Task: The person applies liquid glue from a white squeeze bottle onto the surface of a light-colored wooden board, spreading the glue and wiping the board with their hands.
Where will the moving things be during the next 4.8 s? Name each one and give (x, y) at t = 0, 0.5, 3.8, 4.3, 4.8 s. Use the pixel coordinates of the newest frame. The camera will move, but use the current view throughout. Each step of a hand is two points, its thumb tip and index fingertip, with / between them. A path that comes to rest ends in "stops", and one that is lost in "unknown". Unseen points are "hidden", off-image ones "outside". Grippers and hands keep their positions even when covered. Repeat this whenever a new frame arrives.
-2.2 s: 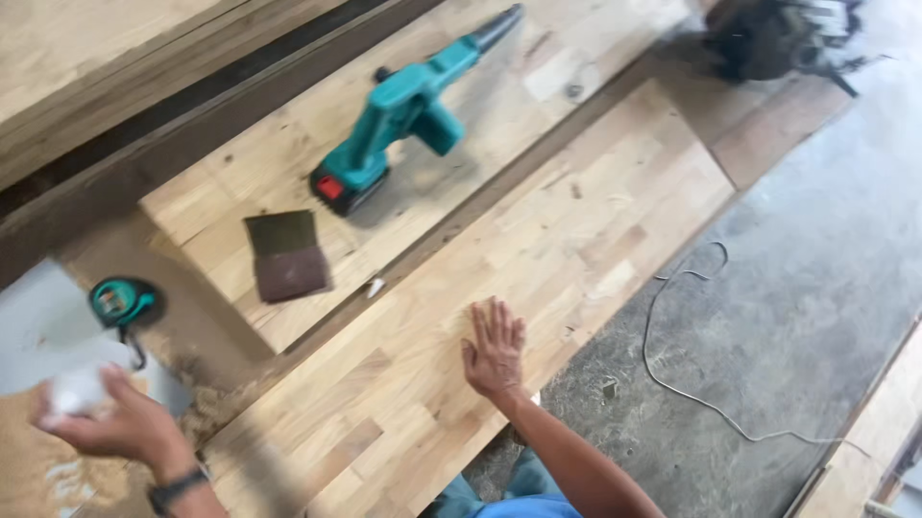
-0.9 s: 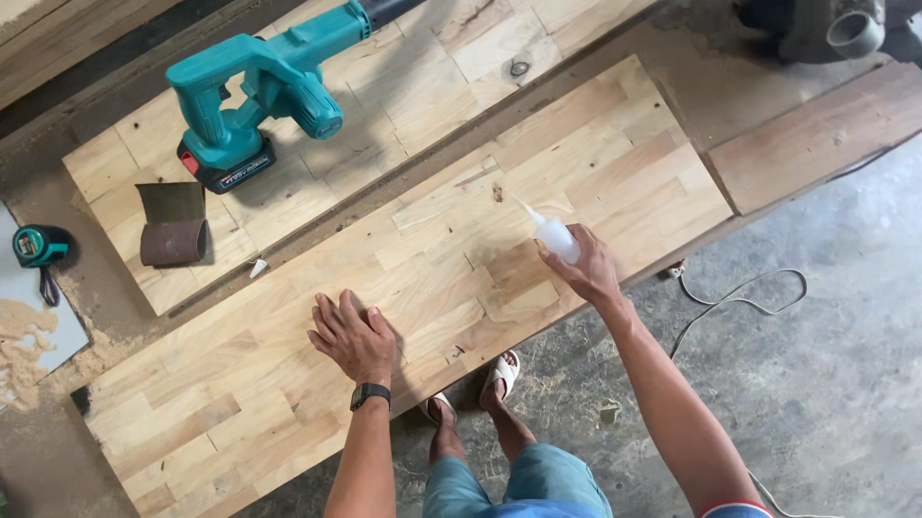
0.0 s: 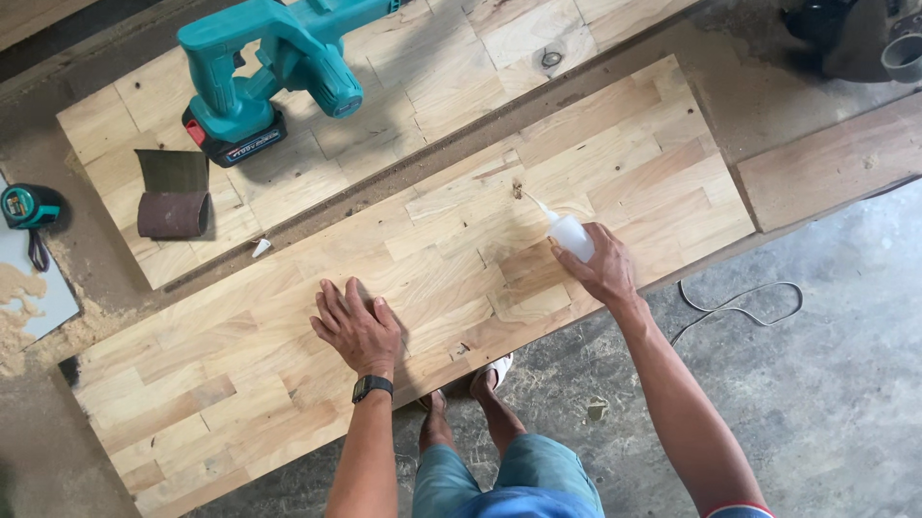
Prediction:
white squeeze glue bottle: (571, 237) (571, 240) (310, 320) (300, 325) (282, 326)
right hand: (558, 251)/(576, 235) (556, 253)/(575, 236) (289, 321)/(321, 307) (283, 326)/(313, 317) (264, 326)/(292, 317)

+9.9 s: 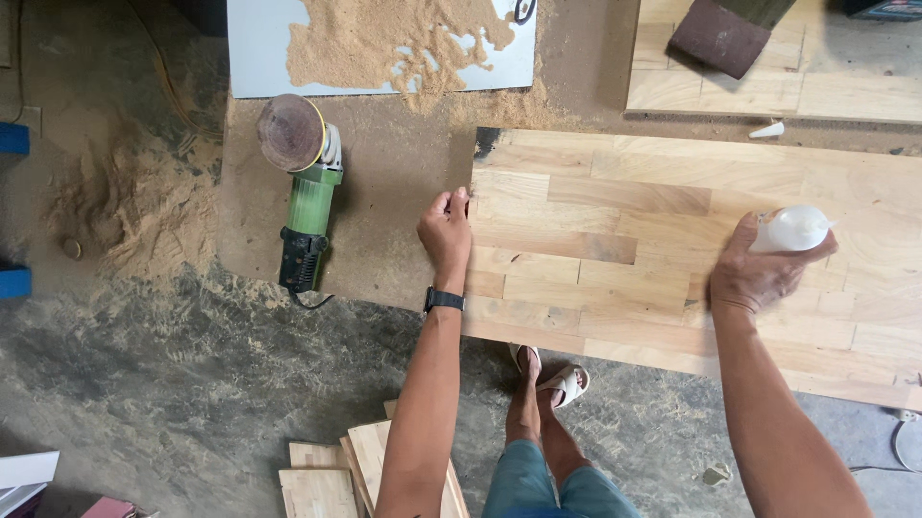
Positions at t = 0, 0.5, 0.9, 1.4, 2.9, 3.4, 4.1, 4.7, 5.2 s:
white squeeze glue bottle: (792, 230) (766, 233) (543, 231) (537, 211) (513, 210) (515, 211) (513, 245) (510, 240) (514, 263)
left hand: (459, 193)/(462, 208) (389, 229)/(373, 221) (390, 227)/(371, 218) (391, 229)/(371, 211) stops
right hand: (756, 219)/(816, 228) (731, 220)/(788, 222) (527, 252)/(555, 219) (517, 233)/(553, 195) (500, 228)/(522, 201) (503, 229)/(524, 201) (499, 266)/(521, 238) (497, 259)/(520, 232) (500, 285)/(523, 250)

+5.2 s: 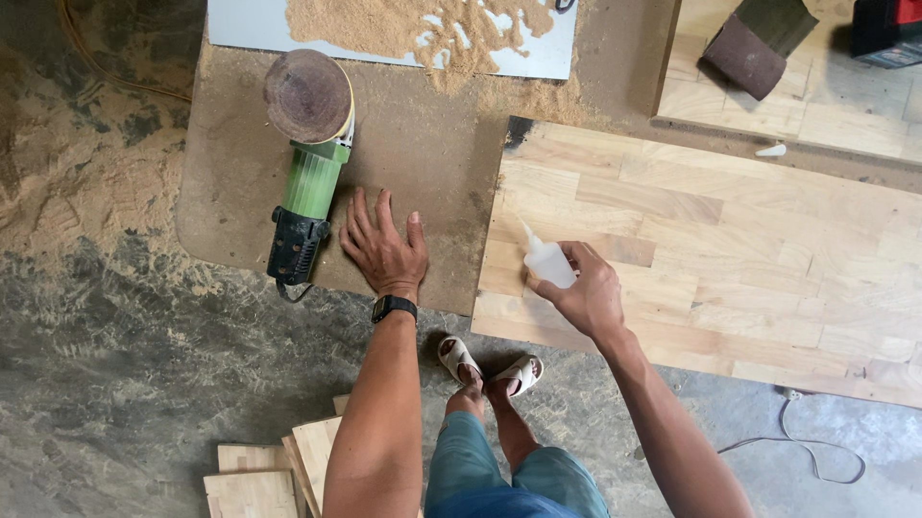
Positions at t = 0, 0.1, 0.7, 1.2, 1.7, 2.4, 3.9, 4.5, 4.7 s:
white squeeze glue bottle: (550, 265) (550, 267) (644, 211) stops
right hand: (533, 286)/(554, 251) (532, 290)/(554, 253) (609, 213)/(666, 201) (529, 132)/(538, 126) (528, 4)/(536, 7) (497, 218)/(496, 221) (480, 279)/(480, 282) (486, 313)/(488, 295) (473, 318)/(487, 289)

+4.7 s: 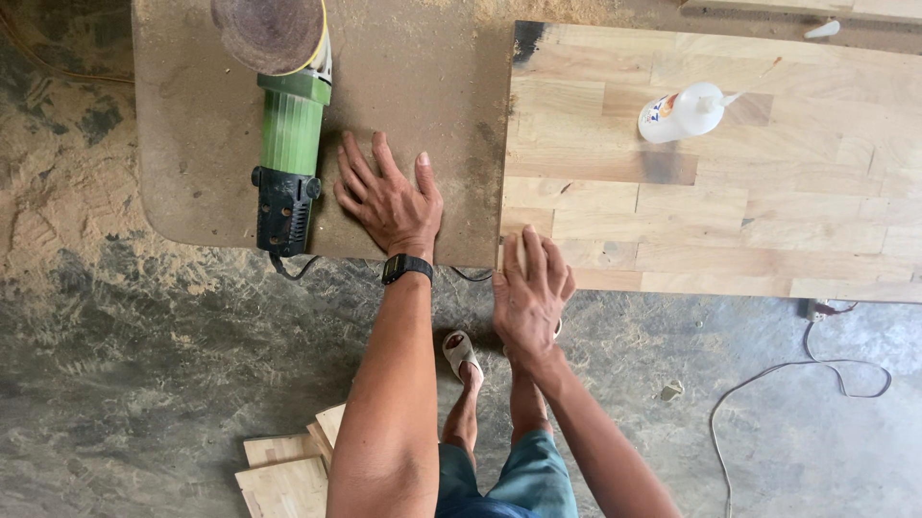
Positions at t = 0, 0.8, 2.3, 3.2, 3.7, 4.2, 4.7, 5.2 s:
right hand: (499, 270)/(510, 235) outside (520, 263)/(522, 263) (502, 270)/(504, 271) (502, 265)/(504, 266) (496, 269)/(498, 270) (504, 255)/(504, 255) (485, 145)/(476, 138)

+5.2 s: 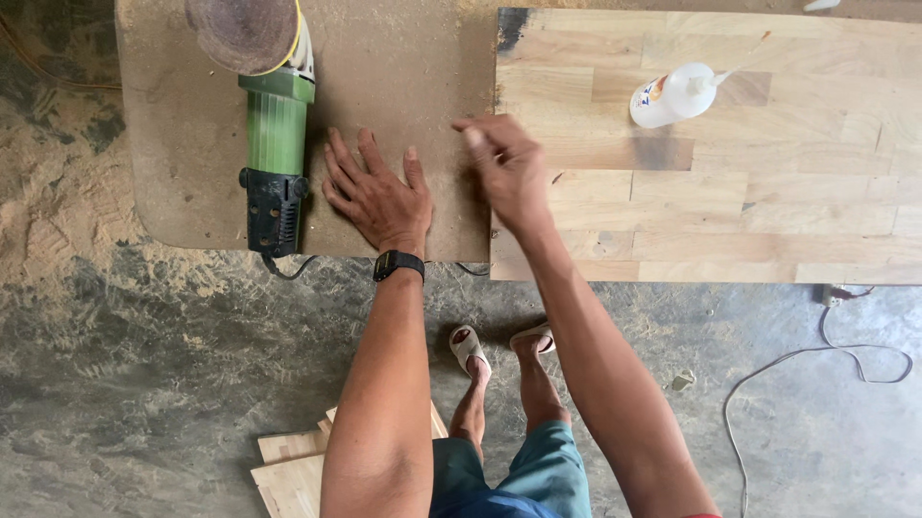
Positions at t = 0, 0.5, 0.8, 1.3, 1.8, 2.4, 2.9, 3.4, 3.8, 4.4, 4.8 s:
white squeeze glue bottle: (673, 96) (678, 93) (639, 158) (588, 200) (579, 194) (578, 193) (583, 222) (579, 224) (579, 224) (584, 266) (582, 265)
right hand: (473, 135)/(464, 128) (630, 110)/(727, 77) (591, 175)/(655, 131) (573, 229)/(602, 183) (568, 223)/(593, 177) (565, 221)/(591, 177) (575, 250)/(597, 201) (571, 251)/(590, 204) (571, 251)/(591, 204) (572, 292)/(591, 244) (570, 289)/(587, 243)

